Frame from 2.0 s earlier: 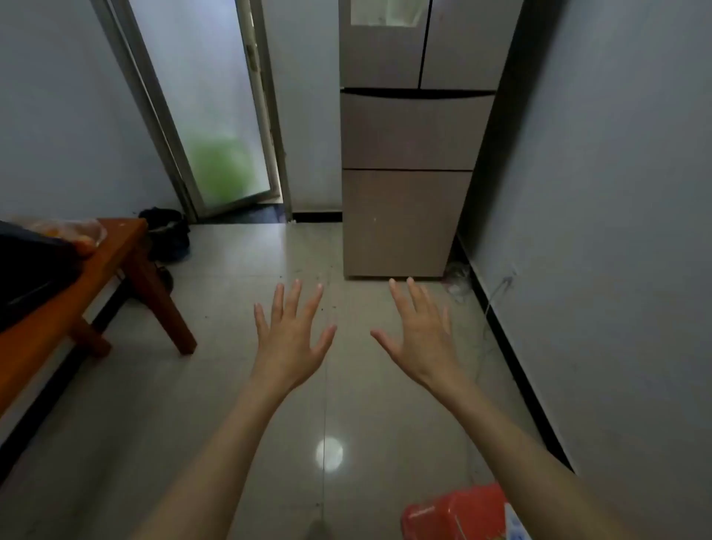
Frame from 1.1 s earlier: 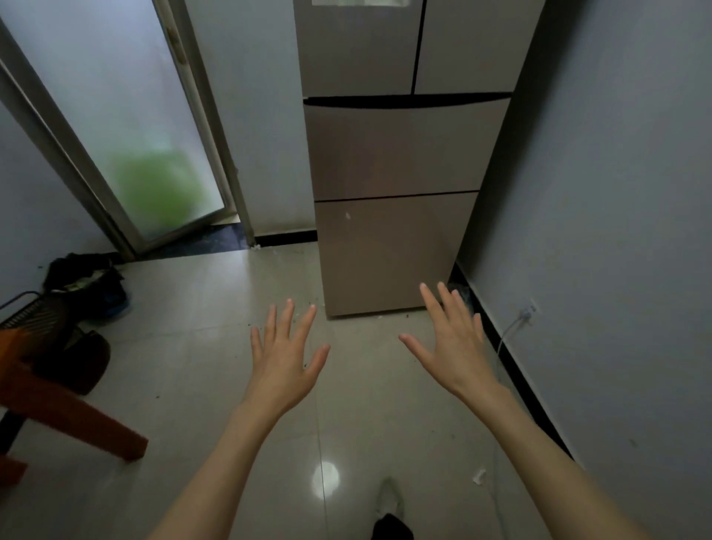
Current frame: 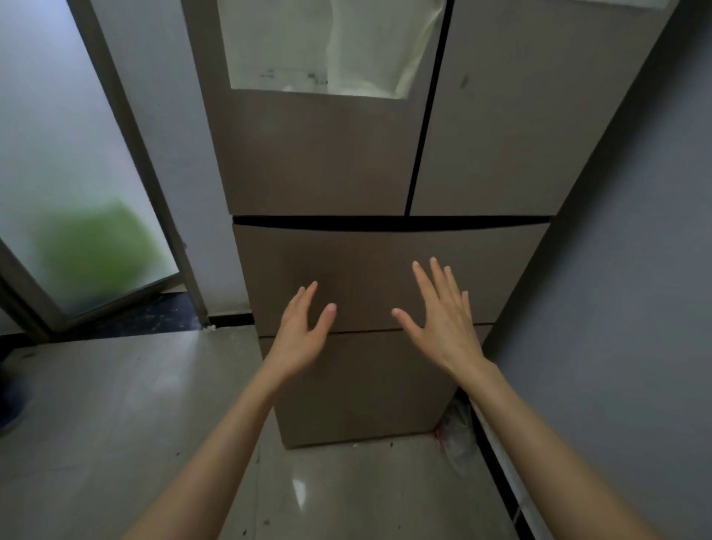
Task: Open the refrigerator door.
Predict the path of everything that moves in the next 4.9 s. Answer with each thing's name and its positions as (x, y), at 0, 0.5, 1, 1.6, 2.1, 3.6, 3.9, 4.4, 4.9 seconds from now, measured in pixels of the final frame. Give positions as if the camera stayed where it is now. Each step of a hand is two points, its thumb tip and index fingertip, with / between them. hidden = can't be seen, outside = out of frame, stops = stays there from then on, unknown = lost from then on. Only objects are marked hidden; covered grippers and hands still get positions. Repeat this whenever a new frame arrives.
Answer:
left upper refrigerator door: (320, 89) (320, 89) (320, 89) (304, 60) (301, 76) (155, 7) outside outside (88, 3)
left hand: (331, 302)/(314, 277) (338, 189)/(348, 221) (334, 184)/(352, 210) (342, 193)/(352, 213) (337, 209)/(350, 228) (113, 219)/outside (99, 204)/outside (28, 198)/outside (238, 142)/(199, 40)
right hand: (395, 306)/(419, 257) (434, 174)/(456, 124) (429, 180)/(452, 135) (431, 180)/(453, 134) (434, 176)/(451, 134) (203, 245)/(214, 201) (173, 220)/(170, 177) (175, 254)/(171, 187) (372, 170)/(388, 118)

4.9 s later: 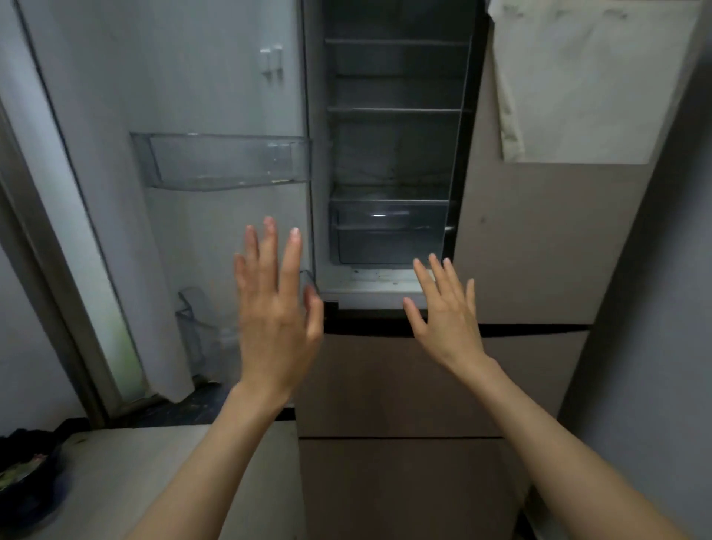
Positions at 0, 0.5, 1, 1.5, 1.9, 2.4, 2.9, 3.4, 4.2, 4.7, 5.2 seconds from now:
right upper refrigerator door: (567, 156) (567, 156) (551, 149) (566, 164) (681, 159) outside outside (702, 166) stops
clear plastic crisper drawer: (392, 232) (392, 232) (392, 232) (392, 232) (392, 232) (392, 232) (392, 232) (392, 232) (392, 232) (419, 235) (427, 238)
left hand: (307, 287)/(291, 232) (458, 231)/(444, 215) (445, 199)/(454, 195) (485, 220)/(508, 218) (617, 254)/(600, 214) outside outside (685, 348)/(694, 294) (418, 247)/(407, 223) (389, 202)/(385, 211) (390, 206)/(396, 211)
right hand: (406, 296)/(418, 256) (486, 251)/(497, 215) (455, 237)/(494, 201) (527, 262)/(579, 221) (709, 307)/outside outside outside outside (454, 242)/(465, 225) (470, 203)/(461, 215) (471, 213)/(470, 213)

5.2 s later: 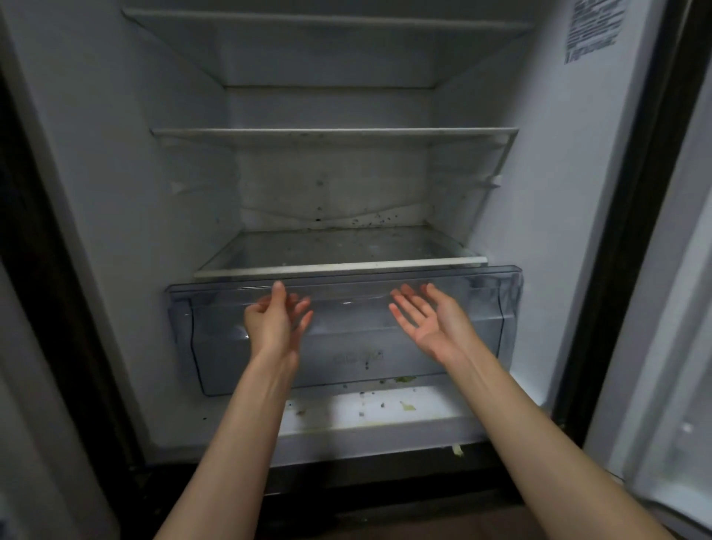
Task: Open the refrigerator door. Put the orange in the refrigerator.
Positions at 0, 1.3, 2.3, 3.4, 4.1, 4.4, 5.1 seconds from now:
clear plastic crisper drawer: (347, 334) (335, 400) hidden hidden hidden hidden hidden
left hand: (282, 285)/(290, 295) outside unknown
right hand: (416, 286)/(415, 288) outside unknown

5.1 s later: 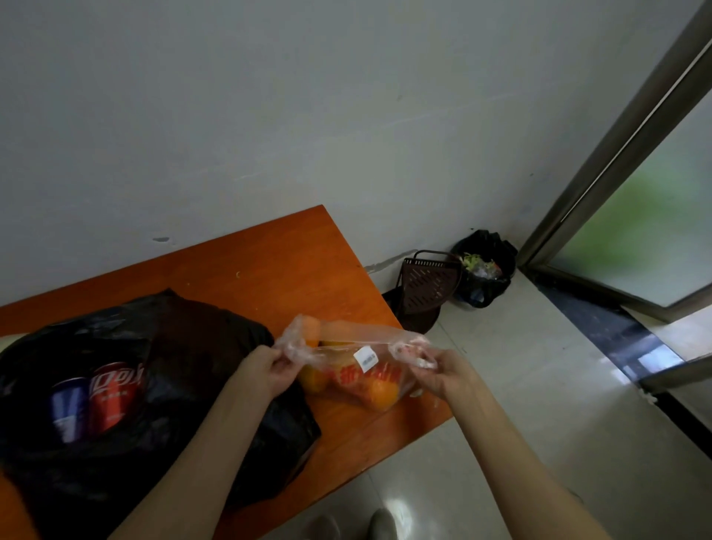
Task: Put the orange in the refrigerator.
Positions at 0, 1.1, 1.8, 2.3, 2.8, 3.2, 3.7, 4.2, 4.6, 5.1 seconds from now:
clear plastic bag of oranges: (350, 362) (358, 369) (358, 370) (365, 365) (362, 374) (369, 366) stops
orange: hidden hidden hidden hidden (325, 385) (323, 385) (334, 376) (389, 429) outside hidden
orange: hidden hidden hidden hidden (381, 396) (379, 397) (376, 396) (510, 491) outside hidden
left hand: (289, 349)/(296, 339) (284, 358)/(277, 348) (308, 333)/(304, 352) (332, 327)/(336, 326) (320, 423)/(321, 396) (326, 421)/(316, 392) (349, 380)/(327, 349) (398, 424)/(383, 394) outside unknown
right hand: (416, 353)/(403, 350) (429, 348)/(423, 354) (424, 348)/(428, 362) (405, 325)/(397, 326) (372, 403)/(378, 362) (367, 406)/(377, 369) (365, 411)/(375, 366) (495, 489)/(533, 450) outside unknown

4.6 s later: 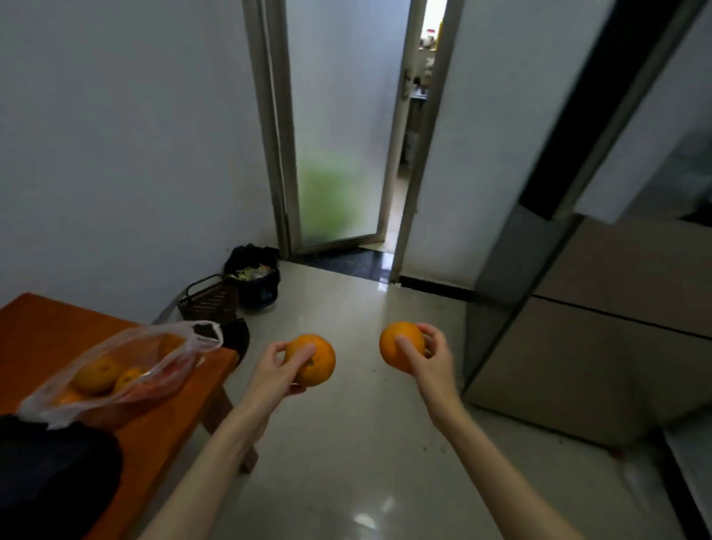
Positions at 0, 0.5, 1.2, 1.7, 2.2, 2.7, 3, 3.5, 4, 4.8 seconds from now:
orange: (310, 360) (637, 358) outside outside outside outside stops
orange: (402, 344) outside outside outside outside outside stops
left hand: (310, 343)/(297, 339) (681, 352)/(652, 331) outside outside outside outside outside outside (529, 414)/(459, 371) (169, 393)/(149, 377)
right hand: (397, 338)/(413, 322) outside outside outside outside outside outside outside (508, 379)/(487, 323) (209, 333)/(195, 324)

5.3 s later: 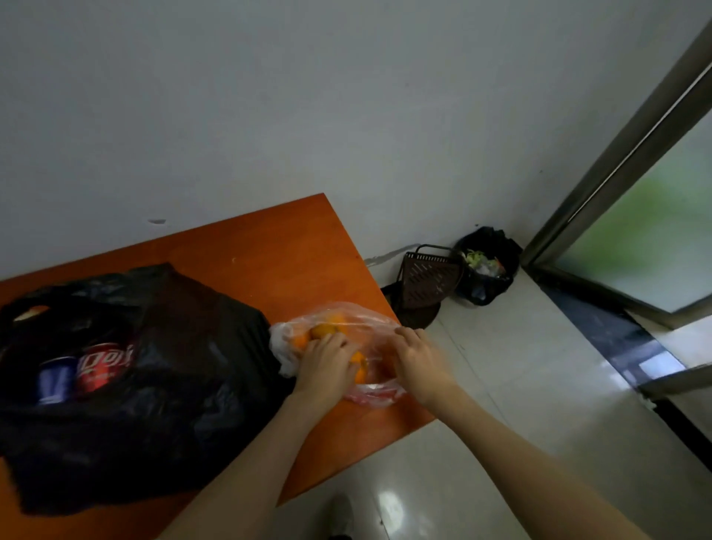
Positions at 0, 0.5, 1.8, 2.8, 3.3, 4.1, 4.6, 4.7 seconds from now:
orange: (353, 365) (351, 367) outside hidden hidden hidden hidden hidden
orange: (389, 359) (392, 355) outside hidden hidden hidden hidden hidden
left hand: (358, 355)/(364, 338) (355, 382)/(365, 344) outside unknown
right hand: (397, 356)/(390, 340) (391, 354)/(393, 324) outside unknown

